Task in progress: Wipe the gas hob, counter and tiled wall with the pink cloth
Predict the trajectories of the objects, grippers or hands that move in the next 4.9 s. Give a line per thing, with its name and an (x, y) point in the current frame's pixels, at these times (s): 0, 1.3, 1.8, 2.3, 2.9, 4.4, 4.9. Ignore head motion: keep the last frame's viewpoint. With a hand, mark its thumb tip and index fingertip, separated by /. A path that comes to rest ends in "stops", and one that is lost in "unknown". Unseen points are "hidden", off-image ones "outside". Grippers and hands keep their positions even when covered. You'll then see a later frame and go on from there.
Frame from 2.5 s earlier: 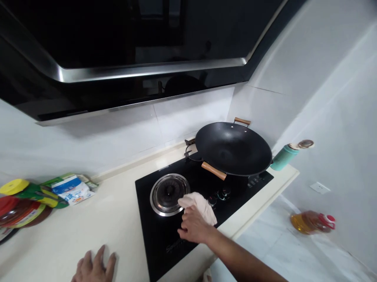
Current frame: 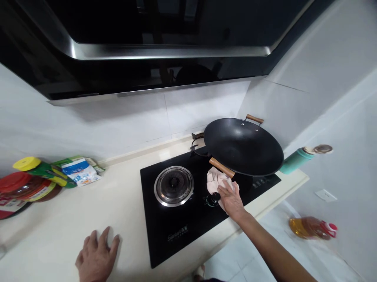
pink cloth: (219, 185) (234, 200) (227, 189) (221, 179) (204, 180) hidden hidden
right hand: (221, 196)/(216, 191) (243, 212)/(235, 204) unknown

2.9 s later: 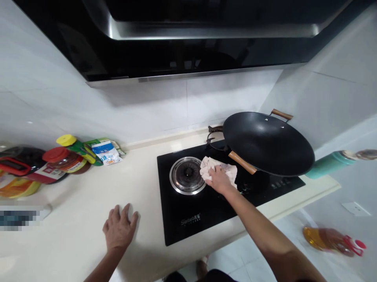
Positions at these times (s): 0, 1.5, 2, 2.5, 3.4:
pink cloth: (218, 172) hidden hidden hidden (298, 201)

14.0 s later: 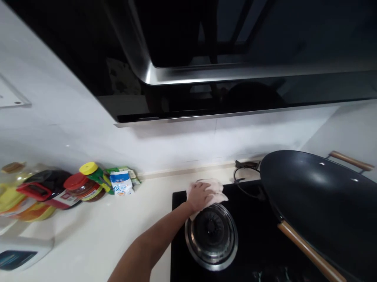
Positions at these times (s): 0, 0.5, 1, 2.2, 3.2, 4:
pink cloth: (207, 194) (219, 191) (181, 224) (184, 209) (245, 231) hidden
left hand: (211, 195)/(213, 192) (224, 197)/(224, 189) (190, 224)/(189, 210) (191, 207)/(191, 194) (239, 242)/(243, 214) unknown

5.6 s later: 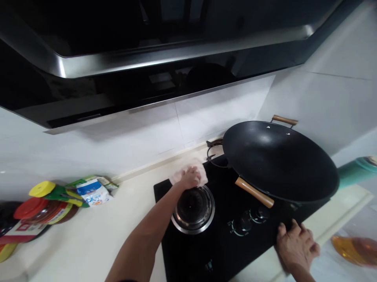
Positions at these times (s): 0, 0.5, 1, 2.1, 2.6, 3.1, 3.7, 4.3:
pink cloth: (190, 174) (211, 183) (235, 194) (167, 237) (154, 201) (154, 253) (174, 277) (227, 273)

